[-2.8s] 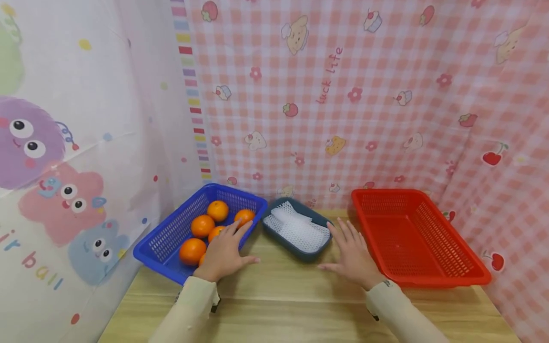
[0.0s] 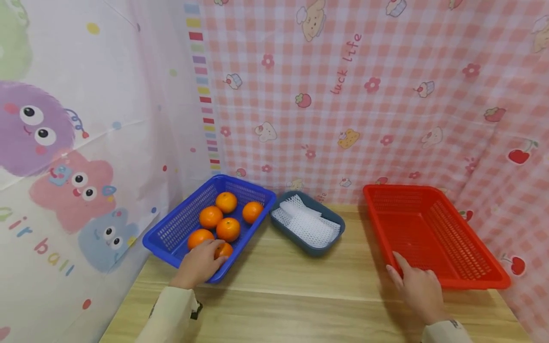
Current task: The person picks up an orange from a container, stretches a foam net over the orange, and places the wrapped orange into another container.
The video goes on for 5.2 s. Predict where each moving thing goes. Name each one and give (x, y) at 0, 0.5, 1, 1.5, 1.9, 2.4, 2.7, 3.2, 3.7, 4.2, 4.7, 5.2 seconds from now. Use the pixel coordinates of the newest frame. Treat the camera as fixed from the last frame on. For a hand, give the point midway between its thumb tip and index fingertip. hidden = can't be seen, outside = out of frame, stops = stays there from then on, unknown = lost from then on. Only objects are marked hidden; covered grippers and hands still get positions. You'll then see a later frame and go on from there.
orange: (224, 251) (222, 252) (223, 246) (259, 232) (285, 248) (285, 249) (285, 248) (285, 248) (281, 252) stops
left hand: (227, 245) (228, 243) (226, 239) (262, 228) (286, 242) (286, 243) (286, 242) (287, 239) (273, 221) (256, 229) (252, 233) (251, 233)
right hand: (385, 257) (384, 257) (384, 256) (383, 255) (383, 255) (384, 255) (384, 256) (384, 256) (384, 255) (383, 255) (377, 247) (322, 220)

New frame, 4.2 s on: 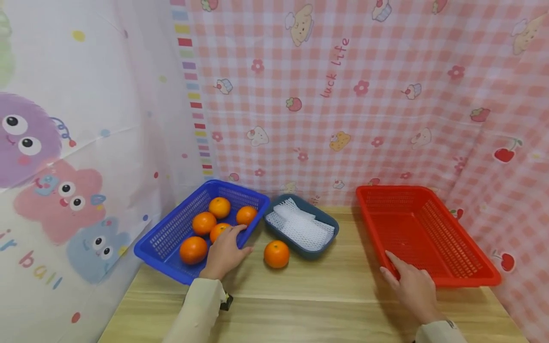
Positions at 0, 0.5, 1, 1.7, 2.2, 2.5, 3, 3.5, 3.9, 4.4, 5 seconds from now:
white foam net: (309, 232) (309, 232) (309, 232) (309, 232) (302, 232) (304, 226) (294, 242) (292, 247) (292, 250) (293, 251) (292, 256)
left hand: (250, 233) (246, 237) (245, 238) (245, 238) (245, 238) (246, 236) (263, 228) (274, 233) (279, 238) (288, 242) (289, 243)
right hand: (376, 255) (371, 248) (316, 222) (304, 228) (306, 226) (308, 221) (301, 237) (299, 241) (297, 239) (285, 231) (291, 242)

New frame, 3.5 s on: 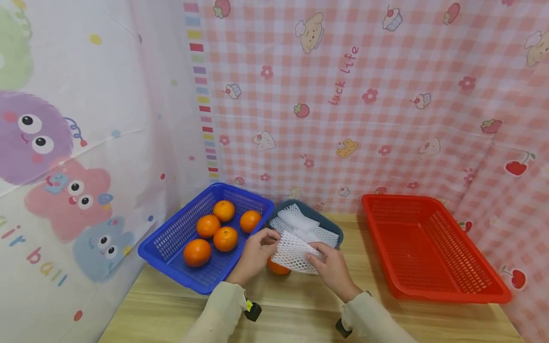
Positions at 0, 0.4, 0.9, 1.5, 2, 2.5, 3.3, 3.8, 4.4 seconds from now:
white foam net: (296, 253) (295, 256) (296, 258) (295, 263) (299, 261) (300, 261) (302, 265) (305, 267) (306, 268)
left hand: (278, 239) (283, 244) (292, 248) (293, 249) (292, 252) (292, 250) (282, 244) (283, 250) (281, 253)
right hand: (303, 248) (301, 246) (289, 237) (295, 249) (305, 250) (295, 252) (300, 255) (303, 257) (304, 260)

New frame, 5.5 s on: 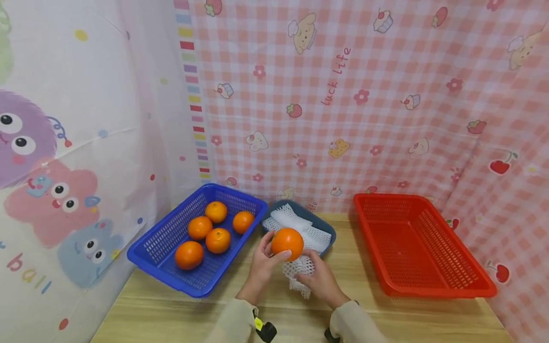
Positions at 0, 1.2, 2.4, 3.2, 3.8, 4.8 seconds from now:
orange: (287, 244) (289, 259) (283, 247) (285, 256) (280, 247) (283, 250)
white foam net: (298, 272) (306, 262) (286, 255) (284, 250) (281, 250) (281, 255)
left hand: (281, 237) (286, 249) (279, 237) (283, 245) (277, 240) (275, 245)
right hand: (294, 258) (303, 251) (295, 252) (295, 241) (290, 255) (292, 251)

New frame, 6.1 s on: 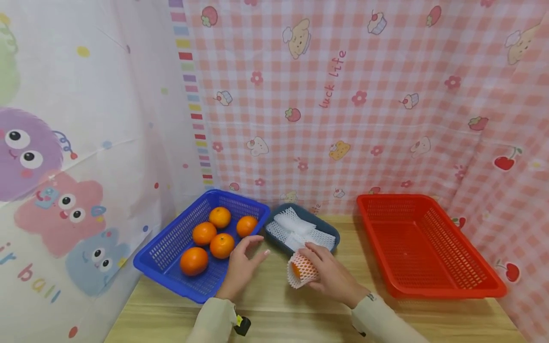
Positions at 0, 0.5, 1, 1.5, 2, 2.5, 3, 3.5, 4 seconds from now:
orange: (303, 267) (309, 272) (332, 256) (374, 236) (403, 253) (401, 263) (400, 264) (406, 267) (414, 271)
white foam net: (302, 269) (308, 273) (331, 257) (371, 237) (399, 252) (398, 262) (397, 262) (418, 272) (418, 272)
left hand: (265, 241) (249, 238) (247, 244) stops
right hand: (300, 263) (305, 267) (329, 253) (369, 235) (393, 247) (394, 262) (392, 259) (375, 251) (374, 254)

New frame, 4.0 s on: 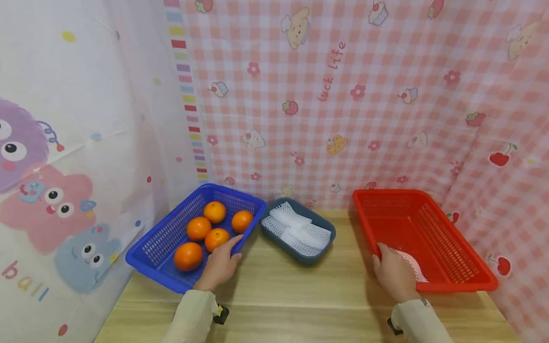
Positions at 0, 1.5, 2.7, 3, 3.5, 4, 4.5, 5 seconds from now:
orange: (188, 256) (194, 261) (227, 236) (244, 233) (270, 245) (273, 253) (270, 256) (271, 257)
left hand: (242, 240) (198, 258) (230, 230) (246, 228) (271, 239) (274, 248) (271, 250) (266, 245)

